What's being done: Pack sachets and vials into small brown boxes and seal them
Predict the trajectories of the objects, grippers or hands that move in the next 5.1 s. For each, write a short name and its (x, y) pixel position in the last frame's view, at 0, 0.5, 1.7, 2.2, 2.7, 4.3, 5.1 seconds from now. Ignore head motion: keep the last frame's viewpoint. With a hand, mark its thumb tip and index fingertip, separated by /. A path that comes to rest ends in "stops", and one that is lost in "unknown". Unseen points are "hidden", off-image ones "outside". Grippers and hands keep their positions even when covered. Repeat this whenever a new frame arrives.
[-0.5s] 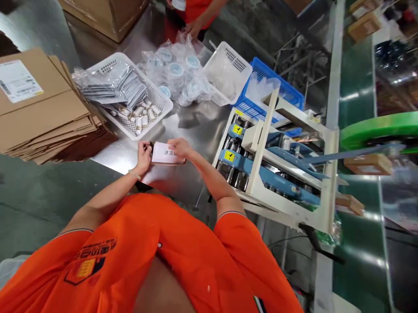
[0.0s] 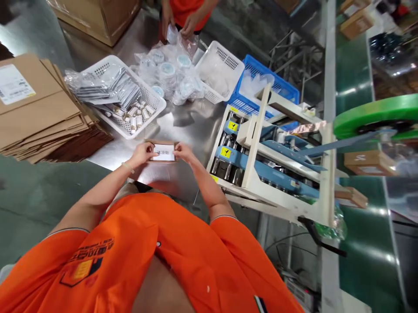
small brown cardboard box: (163, 151) (159, 153) (240, 137) hidden hidden (356, 195) (356, 195)
small brown cardboard box: (24, 100) (24, 100) (24, 100) (24, 100) (45, 106) (162, 161) (172, 147)
left hand: (160, 151)/(151, 149) (157, 151)/(150, 137) (233, 145)/(238, 124) (13, 136)/outside (46, 143)/(40, 151) (165, 162)/(168, 155) (164, 148)/(148, 134)
right hand: (174, 152)/(175, 150) (167, 163)/(165, 140) (195, 161)/(198, 160) (139, 120)/(134, 117) (93, 106)/(96, 103) (158, 173)/(159, 173) (173, 153)/(179, 144)

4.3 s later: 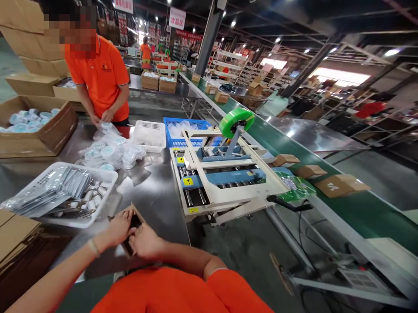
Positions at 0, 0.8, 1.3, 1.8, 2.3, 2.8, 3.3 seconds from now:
small brown cardboard box: (131, 230) (134, 208) (119, 219) (122, 219) (119, 236) (119, 218) (117, 219)
bagged white jar with blue label: hidden (131, 153) (131, 153) (128, 153) (120, 220) (117, 222) hidden
left hand: (132, 228)/(134, 219) (125, 215)/(104, 210) (115, 232)/(114, 211) (109, 235)/(115, 211) (116, 223)/(103, 212) (120, 229)/(120, 214) (123, 228)/(122, 229)
right hand: (130, 246)/(133, 246) (137, 214)/(141, 201) (139, 155)/(137, 160) (128, 154)/(130, 152) (128, 224)/(120, 218) (103, 208)/(100, 207) unknown

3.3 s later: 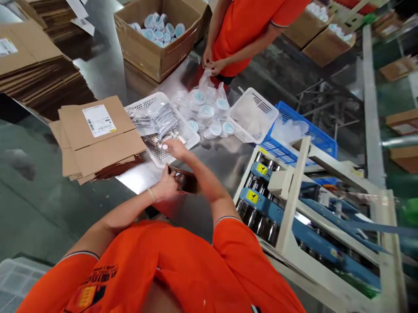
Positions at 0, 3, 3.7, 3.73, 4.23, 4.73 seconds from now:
small brown cardboard box: (183, 181) (225, 219) (264, 199) (284, 203) (306, 190) hidden
left hand: (184, 192)/(180, 189) (181, 180)/(174, 178) (205, 187)/(200, 169) (210, 186)/(205, 168) (266, 193)/(269, 175) (145, 154)/(138, 140)

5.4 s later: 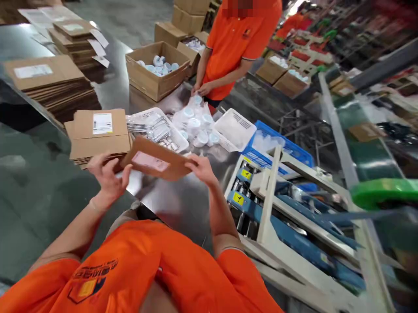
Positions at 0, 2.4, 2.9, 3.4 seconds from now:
small brown cardboard box: (155, 161) (174, 183) (176, 184) (174, 182)
bagged white jar with blue label: hidden (197, 121) (189, 128) (185, 170)
left hand: (134, 165)/(126, 160) (166, 186)/(176, 171) (164, 186)/(177, 172) (172, 187)/(173, 167)
right hand: (182, 162)/(181, 163) (200, 126)/(203, 127) (189, 126)/(194, 126) (186, 179)/(185, 172)

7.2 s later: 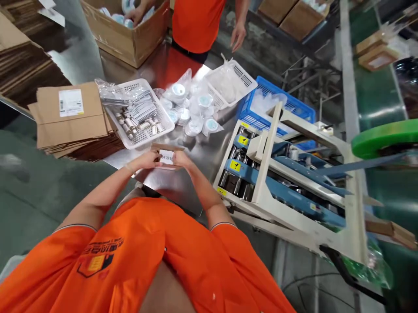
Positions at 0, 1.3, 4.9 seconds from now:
small brown cardboard box: (167, 157) (241, 147) hidden
small brown cardboard box: (71, 114) hidden (173, 175)
left hand: (163, 161)/(159, 160) (236, 153)/(239, 139) (165, 175)/(161, 175)

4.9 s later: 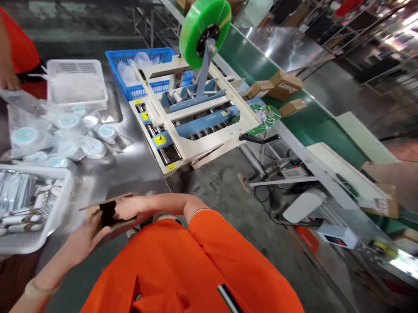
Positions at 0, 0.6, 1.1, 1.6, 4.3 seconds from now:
small brown cardboard box: (111, 214) (107, 208) (96, 212) (104, 208) hidden
left hand: (104, 222)/(106, 223) (101, 204)/(80, 209) (100, 221)/(74, 213) (105, 220)/(88, 208) unknown
right hand: (120, 216)/(123, 220) (120, 219)/(110, 195) (107, 162)/(110, 167) (88, 160)/(90, 154) (1, 207)/(2, 209)

